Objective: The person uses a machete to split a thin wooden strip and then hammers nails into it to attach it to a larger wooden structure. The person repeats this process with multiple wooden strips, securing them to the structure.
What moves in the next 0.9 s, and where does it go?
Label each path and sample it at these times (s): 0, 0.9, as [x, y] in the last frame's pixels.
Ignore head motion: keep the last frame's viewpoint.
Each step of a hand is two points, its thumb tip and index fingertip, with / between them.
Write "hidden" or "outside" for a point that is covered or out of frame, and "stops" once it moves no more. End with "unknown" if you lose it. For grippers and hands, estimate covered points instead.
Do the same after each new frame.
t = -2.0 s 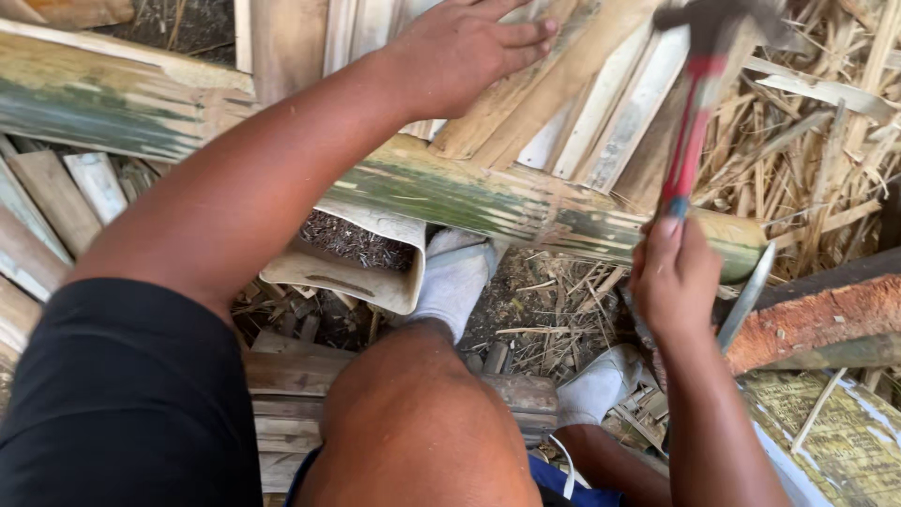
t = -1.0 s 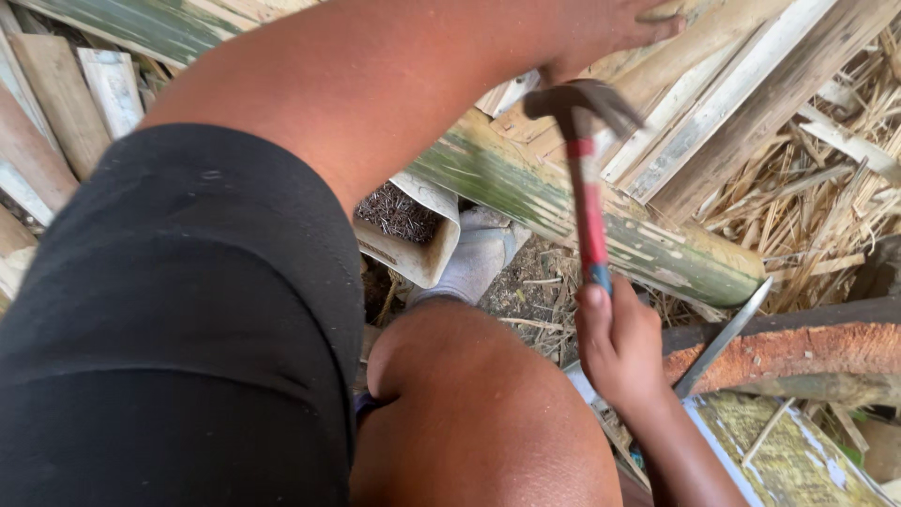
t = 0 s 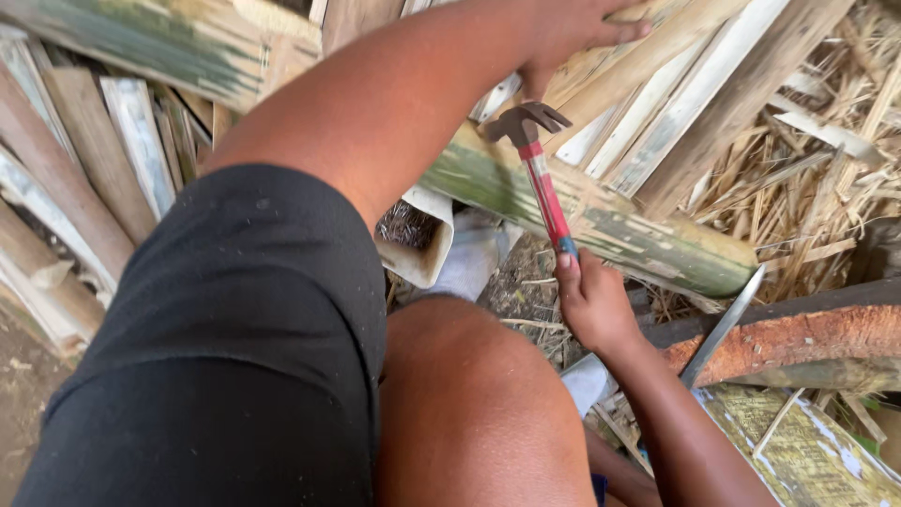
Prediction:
red-handled claw hammer: [545, 194] [576, 240]
right hand: [570, 256]/[570, 267] [590, 296]/[582, 313]

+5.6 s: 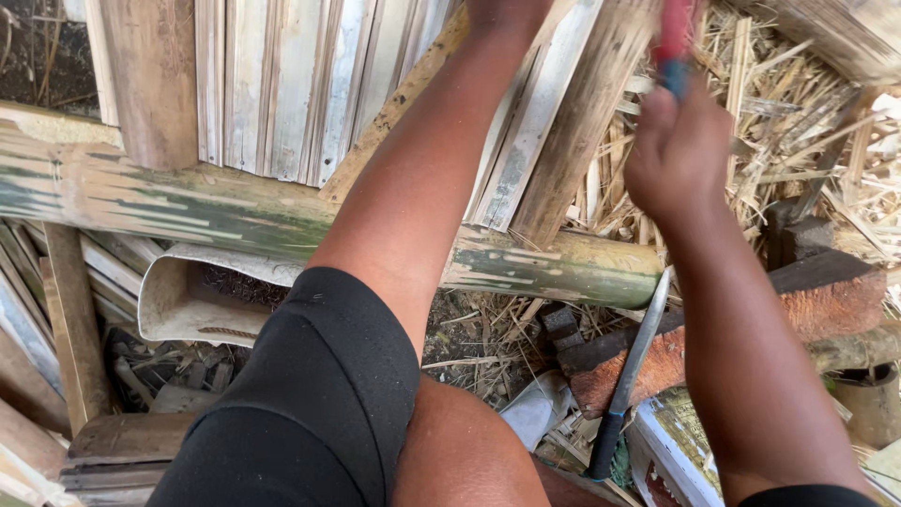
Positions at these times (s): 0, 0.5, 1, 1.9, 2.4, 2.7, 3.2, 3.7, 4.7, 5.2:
red-handled claw hammer: [676, 28] [650, 15] [617, 91] [572, 94] stops
machete with black and blue handle: [631, 369] [631, 369] [631, 369] [631, 369] [631, 369] [631, 369] [662, 357] [649, 382] [698, 459] [665, 430]
thin brown bamboo strip: hidden hidden outside outside [7, 240] [380, 116] [495, 130] [706, 405] [661, 380] [636, 345]
right hand: [662, 87]/[651, 106] [657, 78]/[652, 111] [605, 178]/[615, 181] [357, 227]/[363, 206] [482, 268]/[487, 253] [529, 311]/[536, 298] [609, 363]/[629, 360] [593, 385]/[607, 385] [592, 443]/[608, 435] [597, 427]/[607, 427]

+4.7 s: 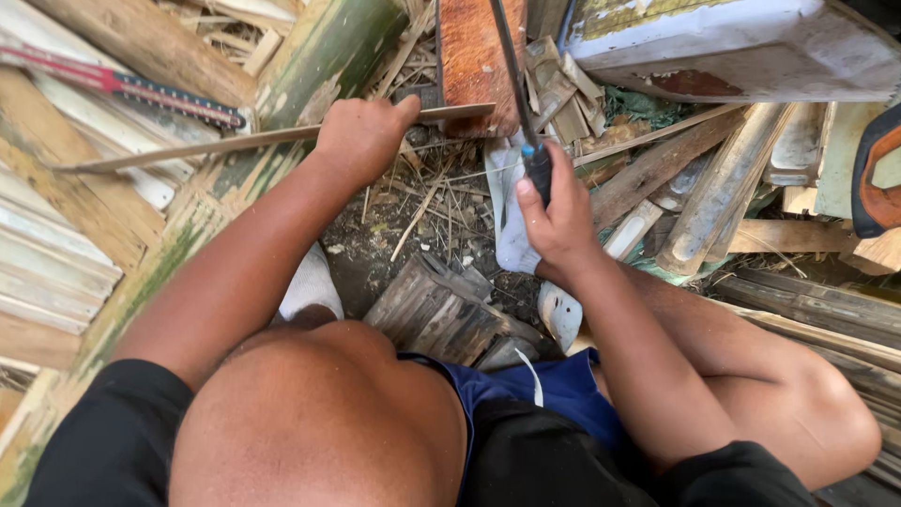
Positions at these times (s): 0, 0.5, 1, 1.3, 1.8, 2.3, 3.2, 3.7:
machete with black and blue handle: [517, 82] [448, 119] [435, 114] [505, 86] [454, 96] [442, 96] [434, 83] [424, 80]
thin brown bamboo strip: [282, 137] [233, 151] [227, 156] [225, 149] [229, 149] [230, 154] [276, 178] outside
left hand: [389, 131]/[400, 117] [379, 129]/[389, 116] [377, 133]/[389, 121] [378, 127]/[387, 116] [374, 124]/[385, 111] [373, 134]/[387, 118] [339, 171]/[325, 155] outside
right hand: [524, 186]/[543, 154] [510, 168]/[527, 151] [505, 165]/[526, 157] [507, 177]/[527, 163] [496, 166]/[516, 154] [491, 161]/[511, 157] [490, 159]/[511, 158] [493, 149]/[514, 144]

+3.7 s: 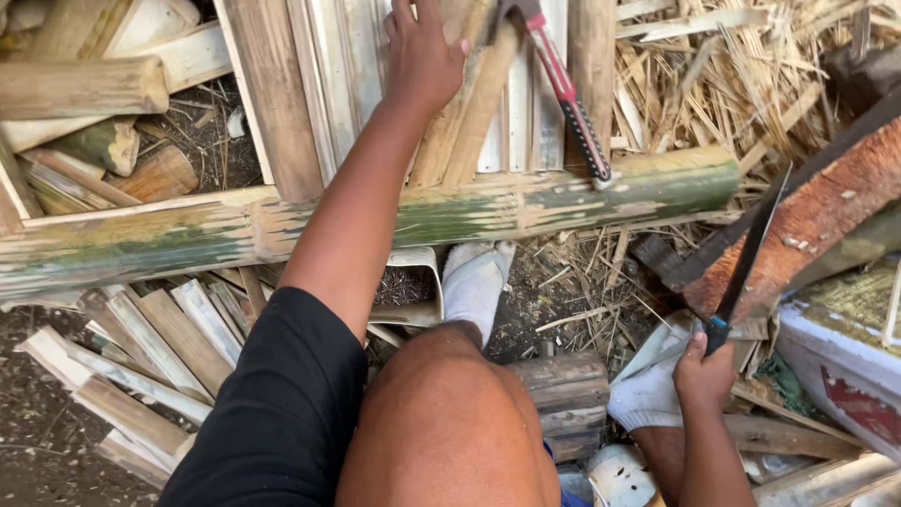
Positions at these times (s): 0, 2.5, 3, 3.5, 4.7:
machete with black and blue handle: [743, 268] [461, 190] [486, 169] [662, 264] [830, 343]
thin brown bamboo strip: [443, 28] hidden [398, 152] [402, 143] [723, 211]
right hand: [698, 334]/[710, 344] [509, 209]/[526, 190] [559, 178]/[584, 168] [677, 355]/[695, 361] [774, 399]/[754, 401]

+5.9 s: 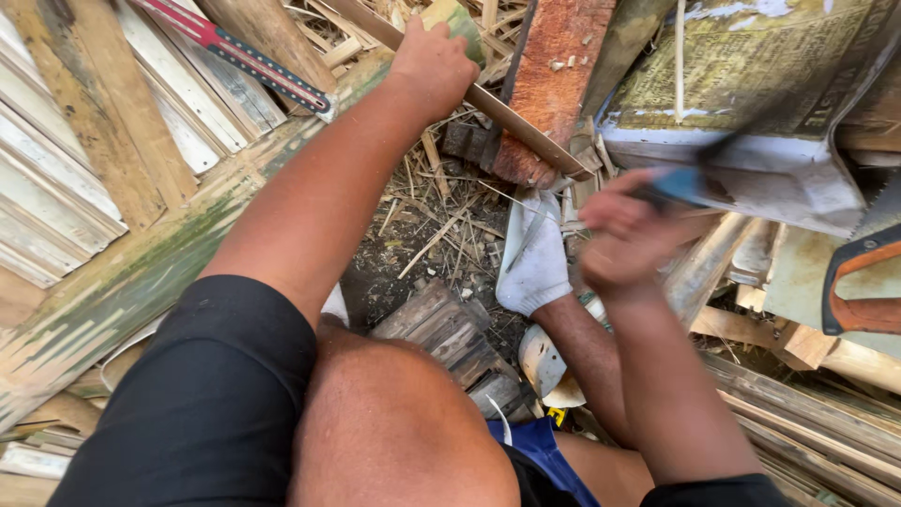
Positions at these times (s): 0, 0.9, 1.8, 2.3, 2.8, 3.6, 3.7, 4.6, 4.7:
machete with black and blue handle: [739, 138] [534, 100] [524, 105] [525, 106] [529, 105] [601, 92] [543, 99] [536, 107] [535, 91]
thin brown bamboo strip: [415, 52] [420, 30] [410, 47] [404, 42] [421, 38] [410, 48] [407, 48] [418, 41] [420, 37]
left hand: [452, 91]/[460, 84] [466, 95]/[467, 59] [462, 84]/[469, 71] [462, 83]/[469, 71] [466, 62]/[477, 47] [451, 77]/[463, 56] [454, 76]/[468, 51] [471, 71]/[476, 59] [470, 70]/[476, 58]
right hand: [590, 189]/[596, 176] [527, 181]/[542, 180] [537, 196]/[556, 200] [524, 198]/[547, 190] [538, 189]/[555, 184] [563, 197]/[571, 183] [542, 197]/[557, 181] [527, 194]/[547, 189] [526, 196]/[541, 195]

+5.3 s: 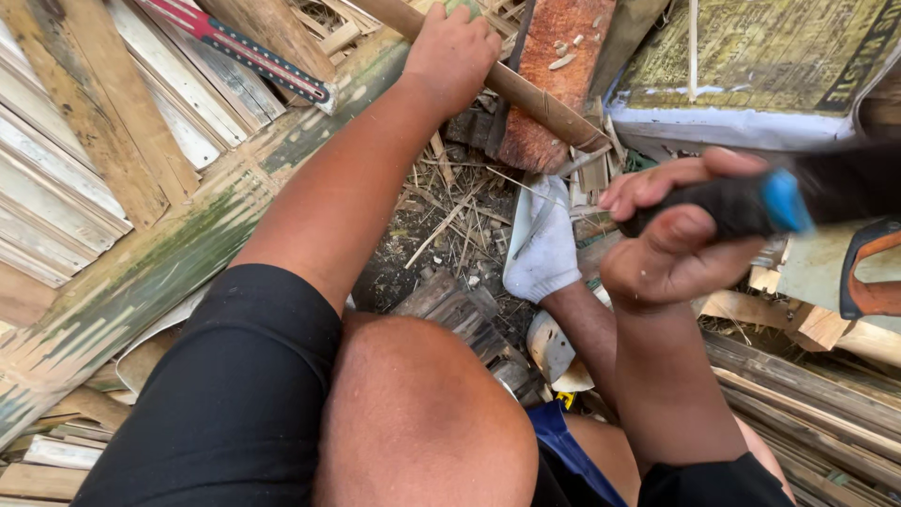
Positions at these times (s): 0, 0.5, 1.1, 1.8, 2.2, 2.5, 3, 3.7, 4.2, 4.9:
machete with black and blue handle: [838, 186] [551, 101] [548, 92] [540, 92] [542, 89] [583, 81] [578, 78] [582, 126] [541, 99] [456, 96]
thin brown bamboo strip: [429, 34] [436, 31] [412, 7] [403, 35] [400, 33] [397, 33] [391, 25] [398, 33] [400, 25] [29, 117]
left hand: [474, 60]/[483, 46] [479, 67]/[489, 46] [472, 62]/[485, 41] [468, 77]/[476, 61] [465, 81]/[476, 60] [468, 76]/[477, 60] [469, 72]/[479, 54] [467, 77]/[481, 52] [464, 98]/[483, 56] [124, 206]/[139, 192]
right hand: [655, 217]/[671, 176] [546, 185]/[556, 189] [537, 192]/[549, 187] [541, 179]/[555, 176] [538, 170]/[553, 164] [553, 182]/[562, 180] [551, 178]/[561, 170] [541, 187]/[553, 185] [529, 188]/[541, 192] [314, 150]/[306, 109]

